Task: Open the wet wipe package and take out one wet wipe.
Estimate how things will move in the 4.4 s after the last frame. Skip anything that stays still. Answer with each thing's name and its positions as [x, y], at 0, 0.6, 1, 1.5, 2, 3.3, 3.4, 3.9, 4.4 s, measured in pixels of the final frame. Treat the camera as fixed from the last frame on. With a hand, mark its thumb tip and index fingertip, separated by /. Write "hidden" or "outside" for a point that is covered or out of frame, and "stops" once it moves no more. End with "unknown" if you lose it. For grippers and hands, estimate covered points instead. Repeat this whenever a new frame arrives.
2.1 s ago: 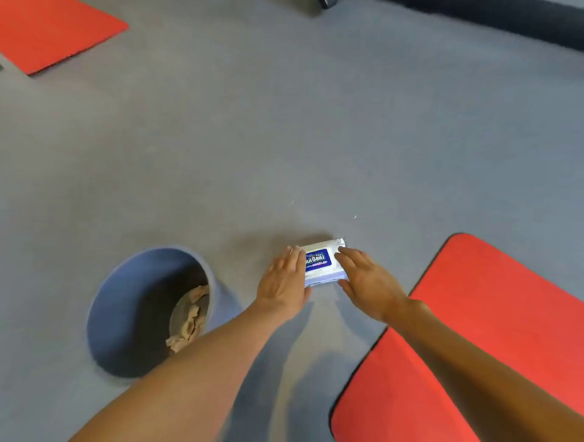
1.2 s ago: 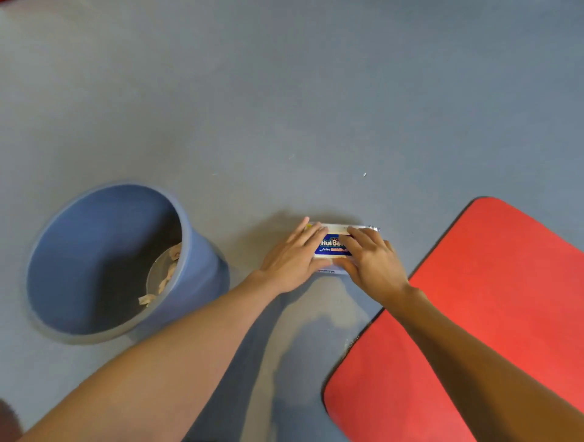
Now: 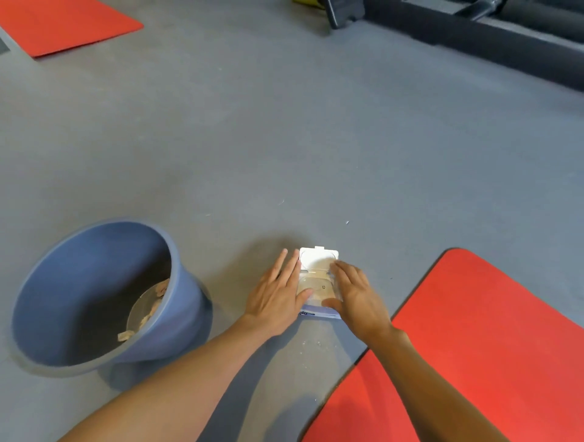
left hand: [311, 286]/[298, 255] [314, 297]/[306, 278] [321, 291]/[305, 280] [327, 287]/[306, 276] [315, 296]/[310, 294] [295, 289]/[289, 278] stops
right hand: [326, 300]/[333, 266] [322, 311]/[336, 277] [331, 311]/[343, 279] [330, 317]/[342, 278] [331, 311]/[339, 279] [335, 323]/[323, 308] [337, 323]/[325, 306] [325, 293]/[318, 286] [326, 307]/[321, 302]

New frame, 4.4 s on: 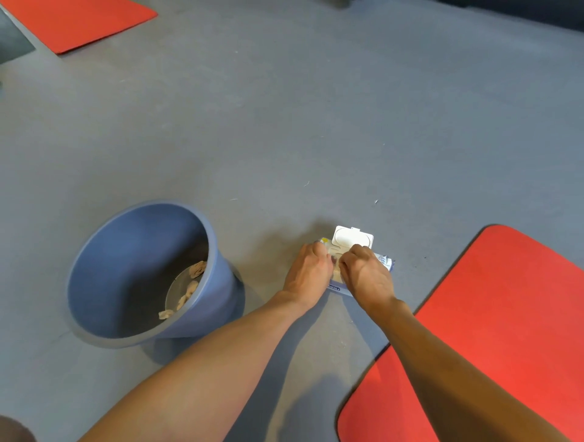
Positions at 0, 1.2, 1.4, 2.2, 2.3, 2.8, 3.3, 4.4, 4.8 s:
white and lavender wet wipe package: [347, 266] [346, 267] [348, 269] [354, 277] [353, 278] [353, 277] [359, 277] [342, 237] [338, 238]
white wet wipe: hidden [347, 266] [353, 266] [374, 270] [380, 271] [377, 275] [381, 275] [388, 260] [420, 289]
left hand: [325, 266]/[319, 259] [333, 278]/[327, 265] [333, 261]/[324, 262] [339, 292]/[350, 263] [344, 292]/[353, 265] [347, 307]/[353, 277] [354, 292]/[363, 223] [332, 248]/[327, 223] [390, 317]/[399, 285]
right hand: [357, 286]/[352, 282] [354, 268]/[349, 269] [359, 271]/[357, 272] [386, 277]/[384, 279] [393, 270]/[389, 278] [387, 291]/[375, 270] [392, 292]/[380, 268] [405, 277]/[391, 242] [439, 302]/[434, 292]

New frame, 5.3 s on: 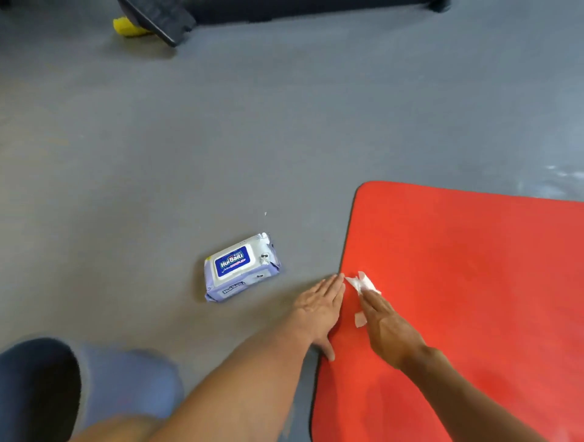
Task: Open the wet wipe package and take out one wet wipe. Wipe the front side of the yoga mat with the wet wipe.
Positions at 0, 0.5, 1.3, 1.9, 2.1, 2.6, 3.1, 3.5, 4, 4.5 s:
white wet wipe: [362, 290] [373, 316] [350, 389] [330, 410] [329, 396] [323, 393] [331, 397] [362, 379] [354, 418] [365, 437]
left hand: [330, 356]/[341, 277] [340, 355]/[347, 279] [327, 438]/[322, 389] outside/[323, 399] [312, 421]/[323, 376] outside/[319, 359] outside/[321, 362] outside/[325, 372] outside/[326, 373] [323, 405]/[327, 369]
right hand: [375, 316]/[366, 287] [382, 329]/[375, 311] [367, 408]/[350, 407] outside/[328, 425] [339, 415]/[326, 407] [329, 412]/[321, 401] [337, 411]/[329, 401] [367, 392]/[357, 375] outside/[355, 413] outside/[362, 433]

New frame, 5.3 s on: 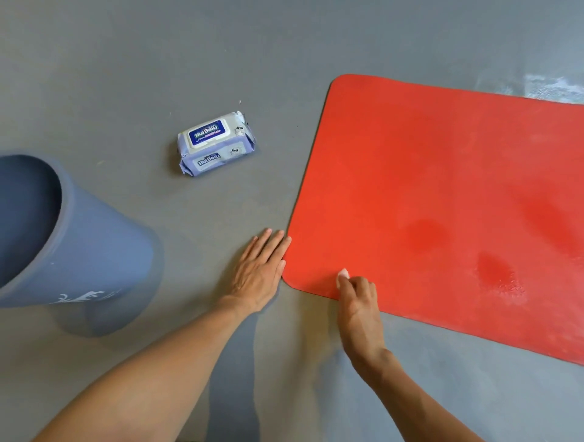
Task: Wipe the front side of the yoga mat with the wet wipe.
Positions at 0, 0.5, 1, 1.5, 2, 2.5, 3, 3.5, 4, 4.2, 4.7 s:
white wet wipe: [343, 277] [370, 282] [326, 258] [316, 240] [304, 239] [303, 242] [295, 232] [289, 233] [296, 240] [327, 191] [349, 211]
right hand: [332, 284]/[330, 287] [377, 299]/[365, 281] [328, 264]/[324, 263] [321, 256]/[304, 244] [307, 250]/[306, 247] [304, 249]/[305, 246] [297, 243]/[294, 238] [291, 246]/[287, 243] [297, 253]/[291, 245] [326, 195]/[331, 200] [349, 215]/[356, 222]

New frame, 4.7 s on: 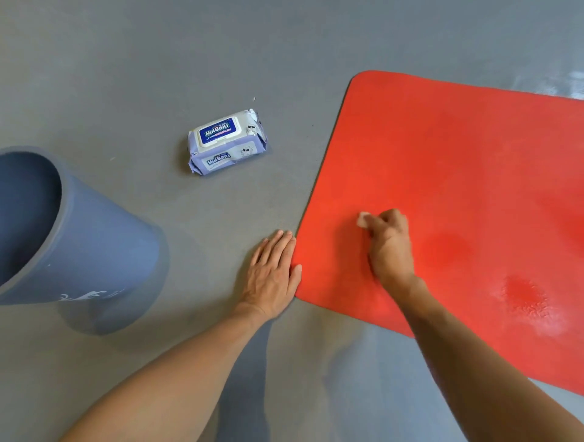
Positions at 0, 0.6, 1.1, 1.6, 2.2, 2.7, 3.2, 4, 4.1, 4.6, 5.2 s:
white wet wipe: [363, 220] [392, 266] [392, 290] [358, 286] [388, 241] [396, 221] [414, 206] [322, 201] [383, 186] [377, 177] [401, 175]
left hand: [296, 263]/[289, 237] [297, 269]/[299, 242] [298, 268]/[299, 244] [291, 263]/[299, 244] [297, 261]/[298, 243] [296, 262]/[299, 242] [306, 243]/[303, 228] [313, 237]/[306, 212] stops
right hand: [363, 224]/[370, 231] [375, 273]/[386, 283] [379, 290]/[385, 304] [351, 288]/[351, 301] [395, 261]/[388, 247] [398, 232]/[387, 231] [426, 219]/[423, 212] [321, 210]/[334, 214] [375, 192]/[382, 193] [369, 191]/[370, 190] [401, 184]/[396, 178]

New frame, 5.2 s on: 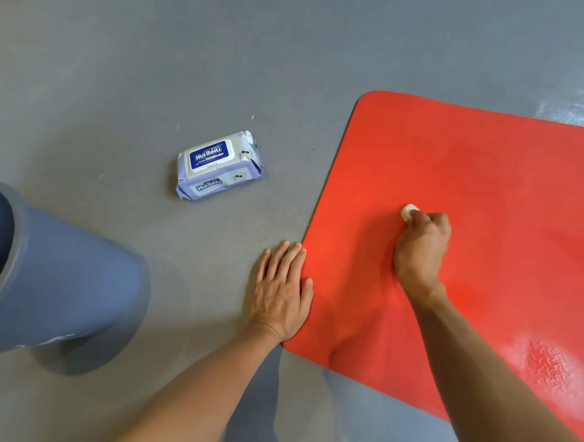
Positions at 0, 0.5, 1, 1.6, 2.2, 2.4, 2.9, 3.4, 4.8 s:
white wet wipe: [409, 213] [384, 201] [404, 197] [358, 195] [352, 225] [333, 283] [365, 215] [353, 214] [392, 214]
left hand: [307, 277]/[300, 248] [308, 278]/[302, 249] [323, 253]/[315, 228] [321, 247]/[320, 222] [325, 251]/[319, 225] [319, 282]/[315, 247] [294, 257]/[304, 214] [313, 238]/[332, 184] [315, 238]/[334, 182]
right hand: [408, 222]/[403, 218] [387, 213]/[383, 208] [408, 208]/[398, 199] [342, 205]/[352, 214] [354, 233]/[349, 232] [344, 299]/[328, 287] [372, 221]/[363, 216] [353, 219]/[348, 220] [395, 219]/[395, 217]

